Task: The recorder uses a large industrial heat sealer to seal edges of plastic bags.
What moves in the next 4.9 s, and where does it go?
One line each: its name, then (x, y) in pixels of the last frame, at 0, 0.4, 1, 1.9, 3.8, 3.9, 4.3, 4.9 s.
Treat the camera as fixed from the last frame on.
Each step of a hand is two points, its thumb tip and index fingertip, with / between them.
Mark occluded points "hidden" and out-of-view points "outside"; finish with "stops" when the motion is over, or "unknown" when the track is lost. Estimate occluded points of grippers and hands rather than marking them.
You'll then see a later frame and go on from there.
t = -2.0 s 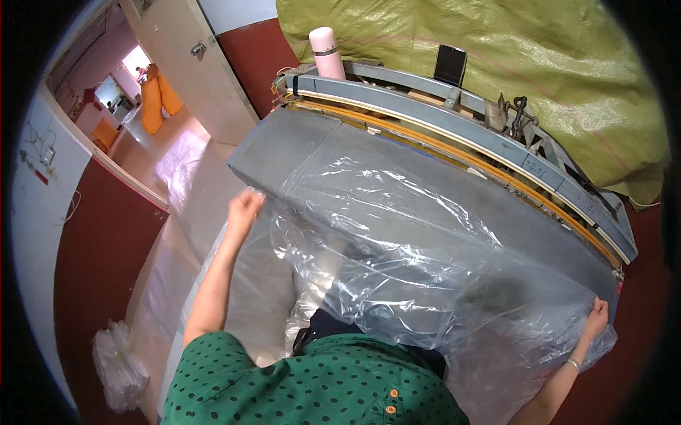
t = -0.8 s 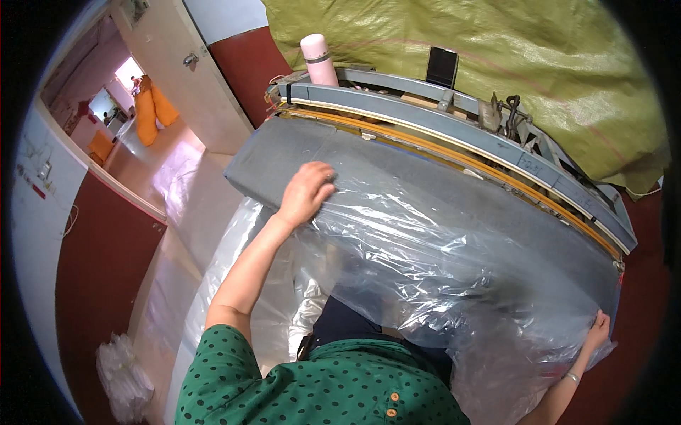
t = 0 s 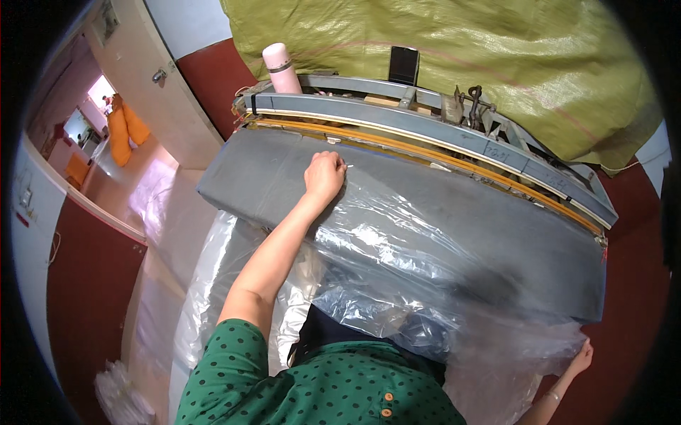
clear plastic bag: (436, 282) (436, 244) (449, 236) (481, 302) (502, 381) (501, 380) (471, 398) hidden
left hand: (344, 165)/(338, 160) (278, 130)/(277, 134) (264, 126)/(264, 128) (309, 257)/(309, 242) (269, 305)/(269, 308) (269, 314)/(269, 316) (259, 341)/(261, 336) (287, 306)/(287, 301)
right hand: (588, 340)/(584, 344) (590, 239)/(589, 242) (592, 229)/(593, 231) (540, 328)/(543, 335) (463, 303)/(473, 291) (460, 302)/(470, 291) (420, 363)/(421, 362) (491, 398)/(494, 393)

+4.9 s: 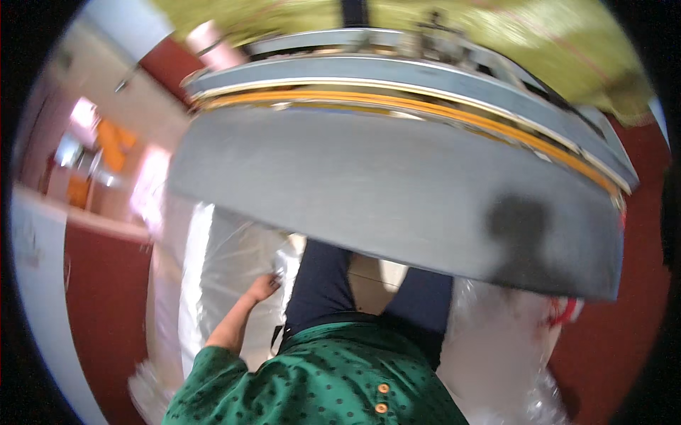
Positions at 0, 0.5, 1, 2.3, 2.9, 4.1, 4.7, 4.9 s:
large clear plastic bag: (236, 271) (232, 265) (213, 281) (347, 292) (295, 230) (388, 213) (229, 247) (232, 264)
left hand: (278, 284)/(279, 278) (209, 246)/(208, 239) (274, 282)/(275, 282) (262, 277)/(265, 267) (206, 160)/(197, 144) (191, 142)/(186, 136) (184, 278)/(173, 275) (199, 356)/(194, 358)
right hand: (499, 368)/(503, 363) (499, 316)/(499, 309) (408, 297)/(405, 286) (633, 347)/(636, 342) (593, 261)/(592, 257) (582, 260)/(607, 248) (589, 214)/(606, 201) (565, 196)/(585, 180)

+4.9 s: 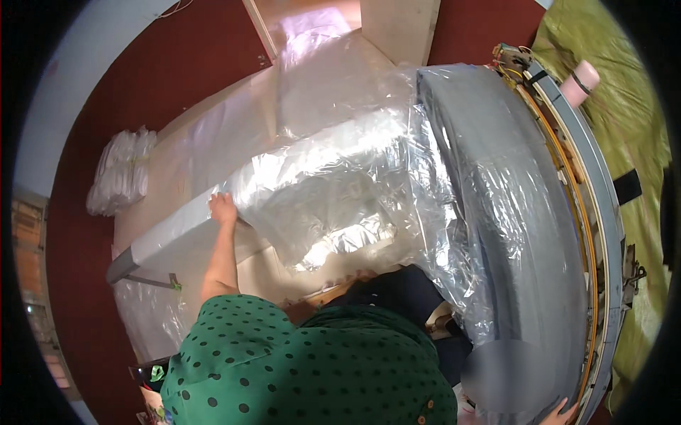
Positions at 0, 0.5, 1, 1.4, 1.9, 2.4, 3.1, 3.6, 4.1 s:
large clear plastic bag: (410, 202) (413, 206) (424, 213) (512, 298) (504, 363) (497, 369) (493, 369) (527, 362) (530, 349)
left hand: (227, 197)/(219, 193) (206, 210)/(207, 210) (305, 137)/(309, 128) (566, 267)/(587, 271) (543, 248)/(538, 244) (547, 238)/(541, 232) (546, 236)/(545, 228) (552, 196)/(545, 192) (539, 178)/(533, 173)
right hand: (568, 396)/(580, 400) (557, 403)/(569, 407) (574, 363)/(584, 354) (531, 316)/(553, 269) outside outside outside outside outside

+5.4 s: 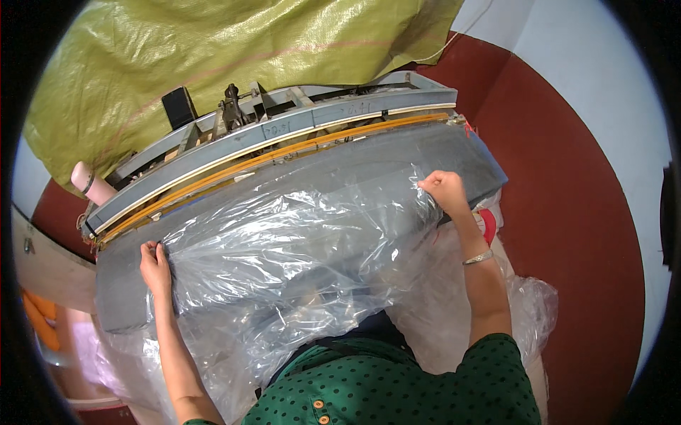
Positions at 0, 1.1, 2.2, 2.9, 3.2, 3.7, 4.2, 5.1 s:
large clear plastic bag: (298, 255) (306, 255) (228, 322) (228, 308) (234, 299) (245, 299) (286, 251) (254, 251)
left hand: (157, 245)/(154, 247) (174, 240)/(176, 248) (112, 350)/(114, 343) (149, 285)/(133, 269) (147, 261)/(126, 248) (155, 257)/(151, 255) (122, 240)/(125, 242) (126, 230)/(126, 231)
right hand: (420, 186)/(429, 188) (432, 173)/(443, 165) (445, 138)/(449, 139) (461, 142)/(464, 144) (476, 144)/(476, 145) (508, 166)/(506, 164) (442, 129)/(441, 132) (426, 105)/(431, 103)

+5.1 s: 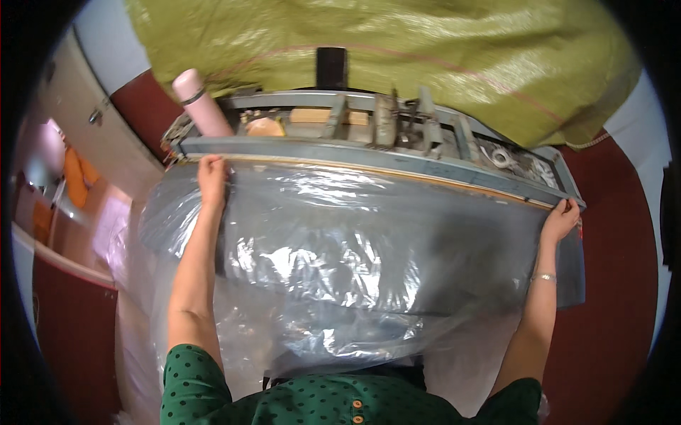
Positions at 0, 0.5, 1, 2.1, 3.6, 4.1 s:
large clear plastic bag: (356, 260) (297, 274) (328, 292) (320, 296) (365, 261) (284, 276)
left hand: (219, 160)/(218, 160) (190, 193)/(182, 187) (256, 261)/(255, 260) (227, 213)/(220, 209) (195, 162)/(195, 160) (142, 195)/(141, 190)
right hand: (565, 200)/(570, 200) (333, 211)/(342, 209) (534, 229)/(535, 235) (601, 284)/(599, 280) (576, 210)/(580, 211) (306, 207)/(315, 203)

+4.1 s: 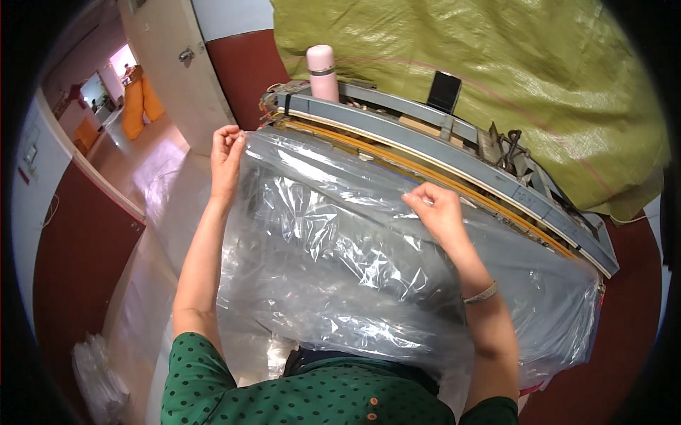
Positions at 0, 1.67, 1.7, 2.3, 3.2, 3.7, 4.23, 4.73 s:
large clear plastic bag: (367, 255) (382, 317) (381, 316) (399, 308) (444, 278) (443, 284) (411, 304) (373, 292)
left hand: (242, 136)/(241, 131) (341, 252)/(339, 256) (342, 244)/(340, 247) (358, 226)/(355, 218) (318, 131)/(316, 136) (341, 154)/(338, 165) (443, 227)/(438, 230) (417, 217)/(417, 190)
right hand: (407, 200)/(412, 200) (589, 325)/(586, 333) (589, 325)/(586, 333) (611, 338)/(609, 337) (588, 267)/(589, 270) (599, 295)/(597, 296) (503, 255)/(512, 230) (468, 210)/(462, 206)

